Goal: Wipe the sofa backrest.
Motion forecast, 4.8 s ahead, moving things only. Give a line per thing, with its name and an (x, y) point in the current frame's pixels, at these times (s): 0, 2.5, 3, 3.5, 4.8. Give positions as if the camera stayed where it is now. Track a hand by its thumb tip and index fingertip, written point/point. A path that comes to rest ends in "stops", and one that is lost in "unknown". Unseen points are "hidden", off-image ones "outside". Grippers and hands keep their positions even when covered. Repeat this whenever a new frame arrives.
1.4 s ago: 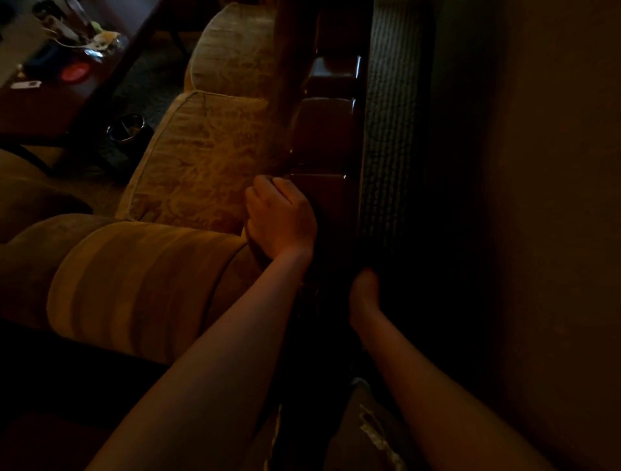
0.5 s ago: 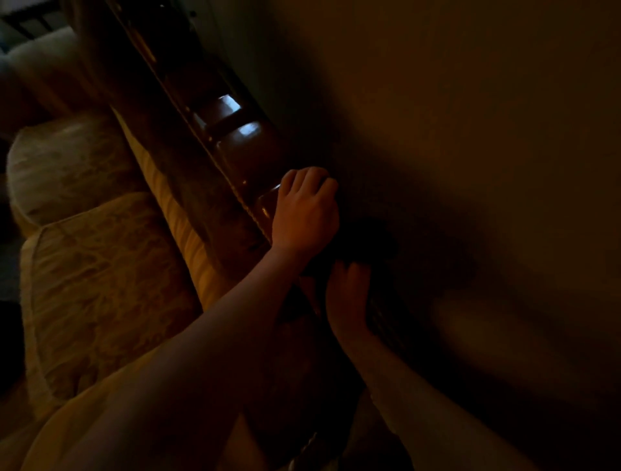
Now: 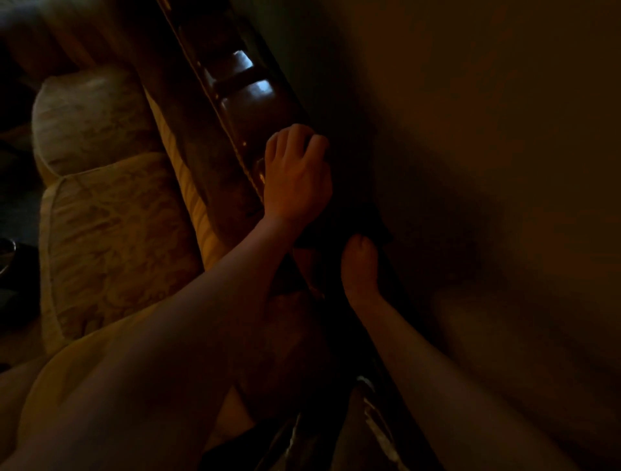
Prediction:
dark blue cloth: (357, 225) hidden hidden (305, 271) (315, 295)

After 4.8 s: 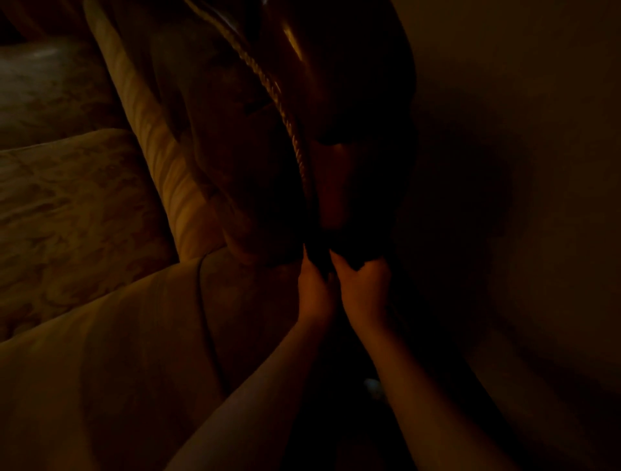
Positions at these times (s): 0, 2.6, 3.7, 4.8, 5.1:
dark blue cloth: (340, 253) (386, 39) (404, 76) (404, 218) (431, 153)
left hand: (326, 257)/(325, 247) (331, 18)/outside outside outside outside
right hand: (327, 246)/(334, 240) outside (388, 28)/(375, 32) (400, 182)/(390, 205) (433, 101)/(413, 126)

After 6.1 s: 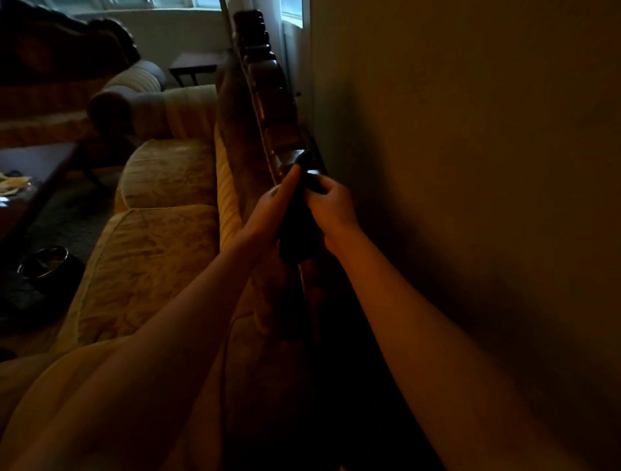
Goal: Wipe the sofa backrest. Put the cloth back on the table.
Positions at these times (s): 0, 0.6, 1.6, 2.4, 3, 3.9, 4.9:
dark blue cloth: (299, 221) (125, 208) outside outside outside outside outside
left hand: (303, 168)/(314, 180) (87, 186)/(105, 184) outside outside outside outside outside
right hand: (297, 183)/(293, 179) (146, 189)/(149, 177) outside outside outside outside outside

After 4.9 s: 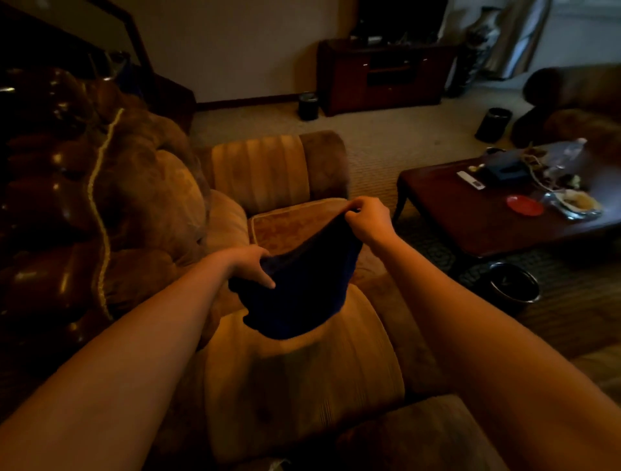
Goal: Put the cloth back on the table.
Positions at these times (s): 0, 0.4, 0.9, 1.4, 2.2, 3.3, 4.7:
dark blue cloth: (301, 282) (337, 266) (320, 308) (377, 417) outside outside hidden
left hand: (276, 285)/(273, 270) (292, 250)/(292, 247) (300, 264)/(294, 270) (351, 347)/(359, 344) (318, 376)/(322, 373) outside outside
right hand: (351, 213)/(343, 212) (417, 220)/(411, 220) (436, 324)/(440, 312) outside outside unknown

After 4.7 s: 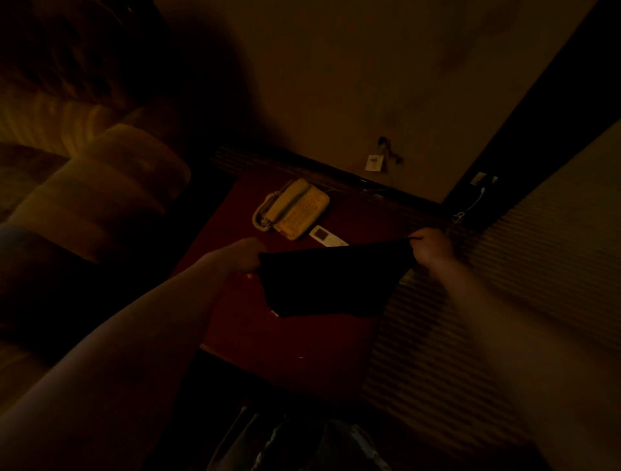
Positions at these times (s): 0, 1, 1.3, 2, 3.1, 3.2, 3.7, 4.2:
dark blue cloth: (332, 278) (324, 333) (316, 338) (318, 339) (319, 343) (319, 343) (313, 342) (301, 344)
left hand: (263, 266)/(260, 274) (252, 336)/(254, 341) (250, 363)/(252, 362) (267, 318)/(270, 314) (272, 331)/(263, 330) (272, 333)/(268, 335) (259, 326)/(261, 321) (248, 335)/(247, 341)
right hand: (415, 238)/(408, 241) (389, 330)/(383, 329) (377, 345)/(374, 345) (374, 323)/(374, 322) (355, 347)/(377, 353) (360, 354)/(381, 356) (353, 359)/(371, 358) (344, 364)/(360, 361)

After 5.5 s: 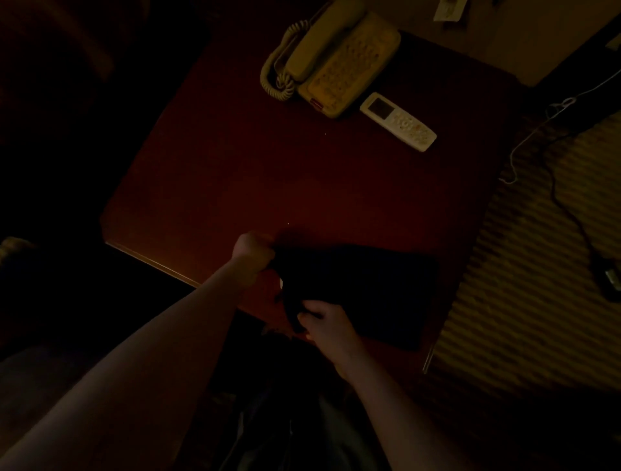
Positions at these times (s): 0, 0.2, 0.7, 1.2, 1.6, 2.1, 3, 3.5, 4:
dark blue cloth: (355, 291) (354, 289) (356, 290) (350, 279) (351, 280) (375, 283) (388, 291) (379, 288) (411, 265)
left hand: (266, 253)/(272, 243) (265, 233)/(273, 221) (292, 253)/(291, 263) (280, 232)/(280, 225) (270, 223)/(265, 215) (327, 222)/(336, 227) (415, 234)/(409, 221) (346, 305)/(336, 310) (379, 238)/(373, 226)
right hand: (299, 309)/(287, 300) (294, 308)/(288, 296) (292, 315)/(287, 302) (289, 303)/(287, 291) (303, 296)/(306, 291) (373, 307)/(367, 313) (416, 336)/(416, 332) (398, 320)/(411, 327) (443, 282)/(441, 276)

